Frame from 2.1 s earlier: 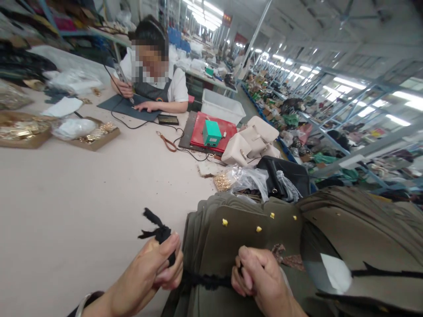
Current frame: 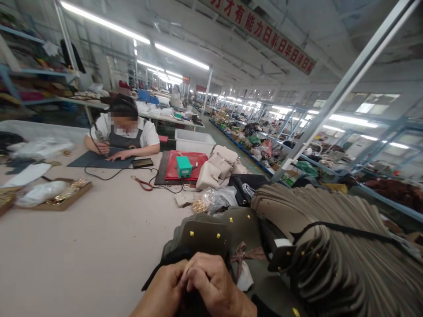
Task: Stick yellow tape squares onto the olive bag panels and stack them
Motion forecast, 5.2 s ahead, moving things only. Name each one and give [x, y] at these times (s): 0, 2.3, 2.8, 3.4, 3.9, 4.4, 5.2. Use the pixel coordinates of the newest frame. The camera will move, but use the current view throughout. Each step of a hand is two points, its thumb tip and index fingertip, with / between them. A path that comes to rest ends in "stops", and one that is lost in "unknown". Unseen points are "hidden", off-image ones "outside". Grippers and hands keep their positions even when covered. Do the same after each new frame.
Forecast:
black fabric tie strip: [173, 259] [177, 260] [182, 268] [197, 289] [186, 279] [186, 284] [181, 281]
left hand: [191, 279]/[189, 291] [195, 285]/[191, 292] [181, 278]/[181, 297] [180, 277]/[179, 297] [177, 279]/[177, 298] [177, 280]/[177, 299] [176, 273]/[175, 293]
right hand: [191, 267]/[190, 294] [166, 285]/[160, 297] [193, 265]/[184, 265] [222, 282]/[223, 282] [193, 250]/[186, 245] [189, 271]/[174, 268] [184, 268]/[185, 273]

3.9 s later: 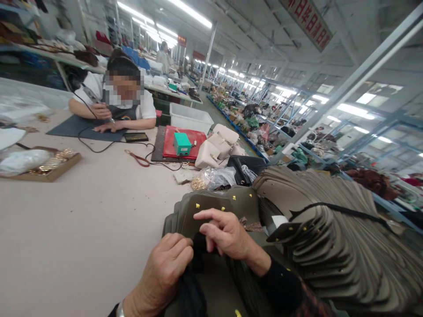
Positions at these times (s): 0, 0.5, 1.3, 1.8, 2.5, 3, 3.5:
black fabric tie strip: [197, 249] [196, 253] [191, 251] [183, 253] [169, 264] [175, 258] [170, 257]
left hand: [188, 250]/[189, 265] [189, 251]/[189, 266] [186, 245]/[186, 261] [181, 257]/[175, 262] [164, 270]/[169, 282] [163, 264]/[175, 267] [163, 245]/[158, 275]
right hand: [204, 224]/[195, 219] [197, 242]/[183, 239] [193, 239]/[193, 244] [205, 243]/[195, 243] [202, 239]/[197, 242] [201, 242]/[194, 243] [189, 235]/[191, 237]

